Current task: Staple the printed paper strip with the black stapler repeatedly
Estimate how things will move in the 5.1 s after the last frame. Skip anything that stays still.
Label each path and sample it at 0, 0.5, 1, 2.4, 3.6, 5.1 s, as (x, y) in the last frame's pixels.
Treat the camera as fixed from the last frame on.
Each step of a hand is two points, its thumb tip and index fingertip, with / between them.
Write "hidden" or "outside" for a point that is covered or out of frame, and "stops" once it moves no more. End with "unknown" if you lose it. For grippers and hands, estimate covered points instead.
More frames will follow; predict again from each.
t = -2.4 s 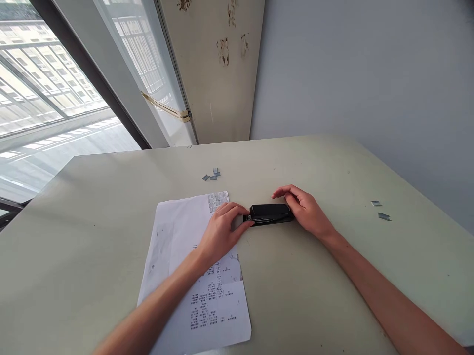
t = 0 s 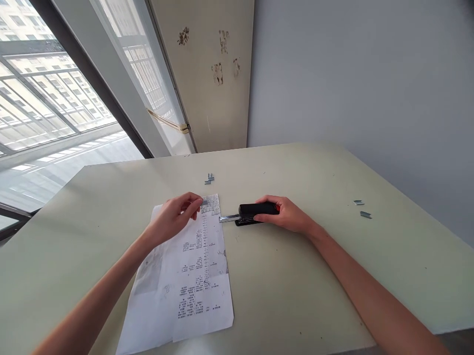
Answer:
black stapler with orange button: (258, 213) (257, 212) (256, 213) (256, 212) (247, 232) (250, 227)
small strip of staples: (203, 202) hidden hidden (227, 217) (225, 240) hidden
left hand: (204, 201)/(201, 211) (206, 226)/(196, 239) (202, 228)/(193, 227) (225, 221)/(229, 220) (227, 242)/(227, 229) (186, 205)/(185, 202)
right hand: (254, 218)/(255, 211) (253, 219)/(253, 212) (253, 219)/(254, 212) (253, 218)/(253, 212) (245, 241)/(241, 232) (246, 234)/(246, 225)

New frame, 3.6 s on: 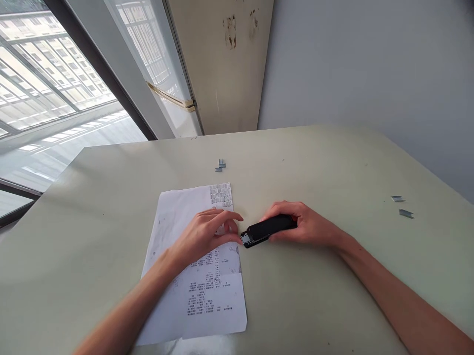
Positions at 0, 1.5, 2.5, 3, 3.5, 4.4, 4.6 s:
black stapler with orange button: (270, 229) (273, 223) (274, 223) (274, 218) (271, 219) (263, 220) (261, 220)
printed white paper: (195, 258) (196, 255) (202, 270) (218, 284) (225, 289) (221, 282) (222, 280)
left hand: (246, 239)/(244, 224) (196, 194)/(194, 190) (203, 199)/(203, 203) (225, 219)/(227, 203) (250, 262)/(260, 236) (247, 258)/(257, 236) (247, 258)/(255, 235)
right hand: (267, 240)/(261, 228) (270, 232)/(267, 220) (270, 231)/(267, 219) (268, 227)/(264, 213) (268, 204)/(262, 200) (248, 194)/(242, 194) (249, 194)/(243, 195)

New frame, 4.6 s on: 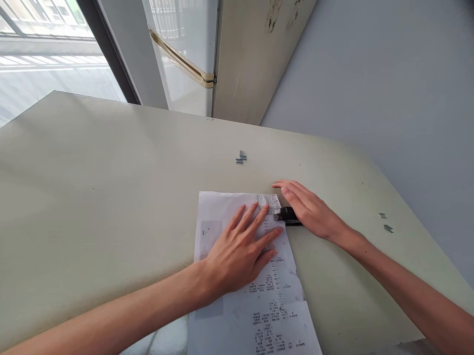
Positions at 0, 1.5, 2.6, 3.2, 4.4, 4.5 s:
black stapler with orange button: (292, 216) (285, 216) (294, 217) (300, 216) (321, 216) (312, 212)
printed white paper: (247, 273) (248, 271) (213, 305) (216, 302) (361, 271) (355, 265)
left hand: (276, 253)/(281, 230) (274, 251)/(282, 228) (223, 234)/(225, 217) (182, 209)/(162, 218) (313, 221)/(310, 192) (302, 219)/(299, 200)
right hand: (284, 189)/(269, 188) (277, 193)/(267, 186) (313, 226)/(307, 204) (323, 232)/(323, 209) (398, 242)/(373, 229) (390, 251)/(388, 227)

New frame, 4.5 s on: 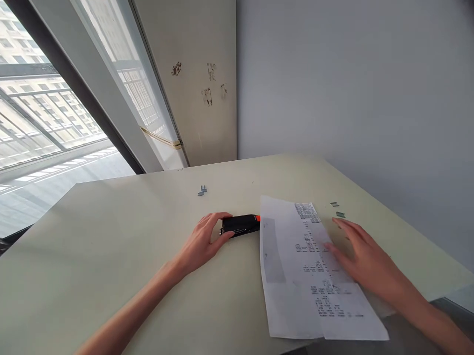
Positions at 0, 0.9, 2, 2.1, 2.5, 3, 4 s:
black stapler with orange button: (241, 225) (222, 228) (219, 230) (218, 231) (219, 233) (219, 232) (219, 239)
printed white paper: (305, 264) (290, 225) stops
left hand: (231, 232)/(231, 218) (207, 237)/(208, 233) (202, 238)/(205, 237) (202, 238)/(205, 237) (182, 227)/(189, 218) (150, 210)/(160, 213) (173, 219)/(188, 220)
right hand: (326, 242)/(330, 220) (298, 231)/(293, 212) (232, 211)/(229, 213) (228, 212)/(225, 215) (232, 214)/(227, 216) (232, 215)/(228, 216) (218, 224)/(219, 228)

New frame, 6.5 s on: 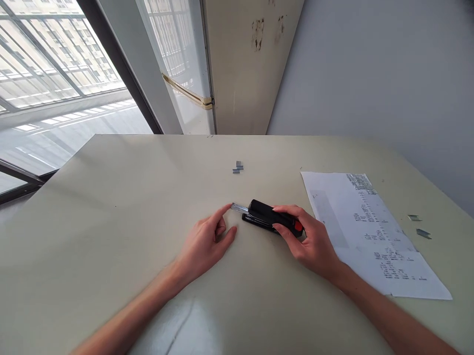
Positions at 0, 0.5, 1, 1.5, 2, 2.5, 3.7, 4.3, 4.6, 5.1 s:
black stapler with orange button: (273, 218) (265, 216) (220, 185) (221, 181) stops
small strip of staples: hidden hidden (217, 236) (223, 238) (360, 205) (402, 203) stops
left hand: (236, 230)/(237, 209) (247, 239)/(246, 232) (220, 212)/(226, 214) (215, 210)/(236, 212) (226, 208)/(241, 212) (238, 215)/(239, 216) (236, 216)/(243, 220) (237, 217)/(246, 221) stops
right hand: (274, 225)/(272, 214) (267, 222)/(263, 207) (222, 190)/(215, 176) (220, 248)/(216, 234) (364, 211)/(367, 200) (404, 203)/(410, 193) (279, 227)/(264, 215) stops

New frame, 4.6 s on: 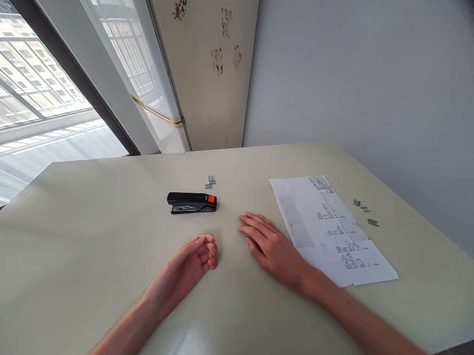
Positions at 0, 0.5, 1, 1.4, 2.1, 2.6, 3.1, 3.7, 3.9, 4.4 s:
black stapler with orange button: (193, 202) (193, 202) (193, 202) (193, 202) (192, 201) (182, 199) stops
printed white paper: (323, 227) (323, 227) (323, 227) (323, 227) (324, 229) (321, 240) (290, 269) (272, 269) (264, 273) (224, 295)
left hand: (205, 238)/(214, 243) (205, 239)/(214, 244) (203, 237)/(184, 258) (193, 245)/(168, 256) (190, 213)/(170, 191) (177, 209)/(161, 195) (164, 224)/(151, 211) (180, 241)/(184, 235) (188, 248)/(194, 242) (194, 261)/(196, 236)
right hand: (252, 239)/(236, 232) (251, 239)/(236, 232) (251, 240)/(237, 231) (313, 261)/(300, 238) (343, 281)/(329, 253) (337, 296)/(325, 266) (295, 344)/(289, 305) (312, 284)/(306, 252) (301, 289)/(296, 256) (271, 309)/(263, 275)

